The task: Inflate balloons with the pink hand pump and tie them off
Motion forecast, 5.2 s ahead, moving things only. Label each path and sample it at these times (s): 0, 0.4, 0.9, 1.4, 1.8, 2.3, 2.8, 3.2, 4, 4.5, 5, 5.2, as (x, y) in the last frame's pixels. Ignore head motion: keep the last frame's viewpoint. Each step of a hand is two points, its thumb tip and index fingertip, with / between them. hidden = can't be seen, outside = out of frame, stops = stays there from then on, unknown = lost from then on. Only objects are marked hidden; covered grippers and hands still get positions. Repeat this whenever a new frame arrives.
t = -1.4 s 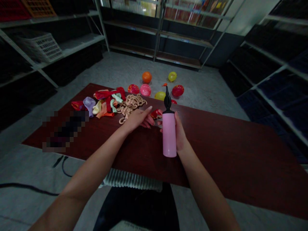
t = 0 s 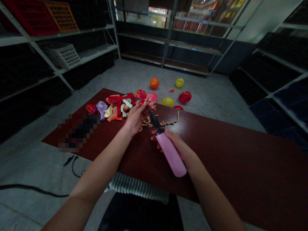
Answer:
pink hand pump: (168, 148) (169, 147) (169, 147) (170, 147) (169, 148) (162, 148) (150, 132) (156, 132) (158, 129) (163, 117) (167, 119) (173, 119)
red balloon with gold pattern: (143, 103) (147, 104) (149, 105) (151, 106) (150, 108) (144, 109) (119, 106) (99, 97) (116, 101) (126, 79) (103, 94) (96, 93)
left hand: (146, 103)/(149, 99) (152, 105)/(153, 103) (155, 107)/(156, 104) (158, 110)/(160, 107) (157, 108)/(164, 112) (150, 102)/(153, 113) (129, 100)/(127, 109) (116, 97)/(115, 106) (132, 102)/(133, 110) (144, 82)/(145, 97) (119, 91)/(120, 99) (115, 88)/(117, 98)
right hand: (163, 128)/(153, 132) (164, 126)/(154, 131) (165, 126)/(154, 130) (166, 125)/(156, 129) (165, 126)/(155, 130) (159, 132)/(152, 136) (155, 141)/(152, 131) (164, 142)/(160, 129) (163, 137)/(162, 126) (168, 130)/(170, 117) (180, 127)/(178, 117) (186, 126)/(185, 116)

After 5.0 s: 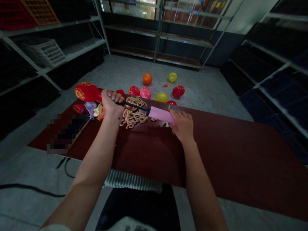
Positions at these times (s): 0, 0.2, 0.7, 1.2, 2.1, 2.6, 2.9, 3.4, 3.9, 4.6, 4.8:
pink hand pump: (158, 114) (162, 113) (159, 115) (151, 115) (164, 116) (154, 118) (151, 115) (161, 115) (159, 118) (152, 116) (155, 117)
red balloon with gold pattern: (88, 92) (80, 91) (97, 94) (106, 96) (86, 96) (110, 98) (101, 95) (83, 96) (96, 96) (107, 97) (99, 96)
left hand: (106, 88)/(108, 96) (101, 85)/(104, 96) (117, 89)/(120, 101) (126, 94)/(127, 103) (107, 91)/(110, 100) (130, 96)/(132, 107) (122, 91)/(125, 103) (105, 89)/(108, 100) (118, 94)/(120, 103) (126, 95)/(128, 104) (123, 93)/(124, 103)
right hand: (171, 121)/(168, 111) (176, 119)/(175, 110) (172, 122)/(172, 114) (162, 123)/(163, 116) (176, 120)/(178, 114) (165, 126)/(166, 119) (162, 122)/(164, 114) (173, 120)/(175, 112) (170, 124)/(172, 118) (160, 124)/(163, 116) (165, 123)/(167, 114)

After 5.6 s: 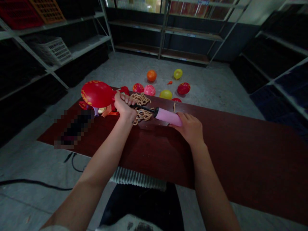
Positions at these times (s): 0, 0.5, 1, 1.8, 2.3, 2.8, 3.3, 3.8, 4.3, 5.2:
pink hand pump: (165, 116) (155, 115) (163, 114) (164, 117) (155, 114) (165, 115) (169, 115) (156, 116) (165, 114) (158, 117)
red balloon with gold pattern: (98, 94) (108, 93) (97, 93) (90, 100) (108, 91) (89, 96) (91, 92) (111, 94) (93, 95) (108, 92)
left hand: (119, 91)/(122, 100) (131, 92)/(133, 103) (120, 89)/(121, 98) (104, 87)/(116, 100) (129, 90)/(131, 103) (106, 86)/(112, 97) (113, 89)/(116, 100) (131, 94)/(133, 104) (115, 88)/(118, 99) (131, 91)/(133, 104)
right hand: (170, 122)/(177, 115) (161, 124)/(166, 115) (173, 119)/(176, 111) (174, 123)/(175, 115) (163, 122)/(166, 114) (176, 120)/(179, 111) (180, 121)/(182, 114) (164, 125)/(168, 118) (173, 120)/(178, 112) (165, 126)/(168, 117)

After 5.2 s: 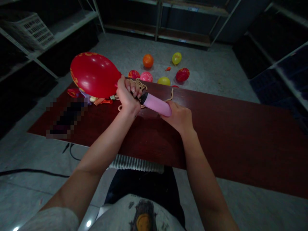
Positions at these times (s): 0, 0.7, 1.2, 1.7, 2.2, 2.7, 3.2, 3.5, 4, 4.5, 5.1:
pink hand pump: (155, 104) (160, 101) (167, 101) (154, 104) (160, 101) (164, 102) (153, 107) (151, 104) (161, 104) (168, 104) (153, 105)
red balloon with gold pattern: (95, 75) (80, 80) (69, 79) (95, 74) (84, 81) (63, 81) (89, 76) (88, 77) (70, 87) (65, 83) (91, 73)
left hand: (123, 74)/(126, 89) (108, 72)/(111, 85) (94, 68)/(103, 84) (118, 70)/(125, 89) (111, 76)/(115, 88) (91, 75)/(95, 85) (119, 75)/(123, 92) (118, 75)/(122, 90) (95, 78)/(105, 88) (95, 68)/(105, 88) (119, 71)/(124, 91)
right hand: (162, 113)/(165, 104) (169, 107)/(172, 99) (177, 108)/(179, 99) (161, 113)/(164, 104) (169, 107)/(174, 98) (175, 108)/(178, 100) (162, 116)/(165, 106) (159, 113)/(162, 103) (171, 108)/(175, 100) (176, 109)/(180, 101) (160, 113)/(164, 104)

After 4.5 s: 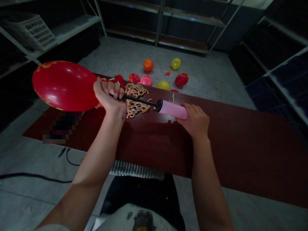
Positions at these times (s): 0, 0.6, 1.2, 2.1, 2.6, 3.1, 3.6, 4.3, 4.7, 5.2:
pink hand pump: (169, 109) (154, 110) (168, 108) (154, 111) (156, 109) (173, 106) (167, 107) (156, 107) (168, 106) (175, 106)
red balloon with gold pattern: (66, 86) (94, 77) (75, 83) (96, 72) (85, 80) (66, 83) (62, 79) (78, 83) (70, 88) (65, 87)
left hand: (97, 72)/(106, 92) (122, 76)/(126, 96) (104, 74)/(108, 92) (121, 82)/(124, 100) (118, 77)/(124, 96) (98, 78)/(103, 92) (102, 79)/(107, 94) (113, 76)/(124, 94) (108, 77)/(112, 94) (103, 81)/(105, 94)
right hand: (177, 115)/(181, 106) (161, 118)/(165, 108) (177, 111)/(180, 104) (157, 119)/(164, 110) (161, 115)/(168, 107) (183, 109)/(187, 101) (176, 111)/(181, 105) (166, 111)/(170, 104) (180, 110)/(183, 101) (184, 109)/(188, 102)

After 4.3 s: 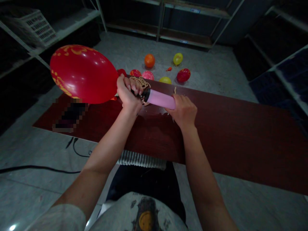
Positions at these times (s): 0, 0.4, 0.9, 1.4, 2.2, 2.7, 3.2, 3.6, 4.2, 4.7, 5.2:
pink hand pump: (158, 99) (170, 98) (177, 98) (157, 102) (169, 100) (176, 98) (157, 102) (156, 101) (174, 99) (172, 100) (156, 102)
red balloon with gold pattern: (84, 74) (77, 79) (72, 78) (80, 68) (74, 75) (66, 80) (86, 69) (86, 73) (71, 75) (71, 74) (86, 68)
left hand: (117, 68)/(127, 86) (112, 68)/(116, 85) (107, 73)/(109, 85) (123, 75)/(129, 92) (113, 74)/(117, 87) (100, 73)/(107, 84) (124, 73)/(129, 89) (123, 73)/(128, 89) (106, 69)/(114, 86) (105, 71)/(115, 87) (124, 77)/(129, 91)
right hand: (168, 104)/(172, 97) (181, 102)/(185, 94) (186, 101)/(190, 95) (165, 109)/(168, 103) (178, 103)/(182, 98) (186, 100)/(191, 95) (164, 109)/(168, 104) (164, 106)/(168, 101) (185, 103)/(188, 95) (180, 104)/(184, 99) (165, 108)/(168, 103)

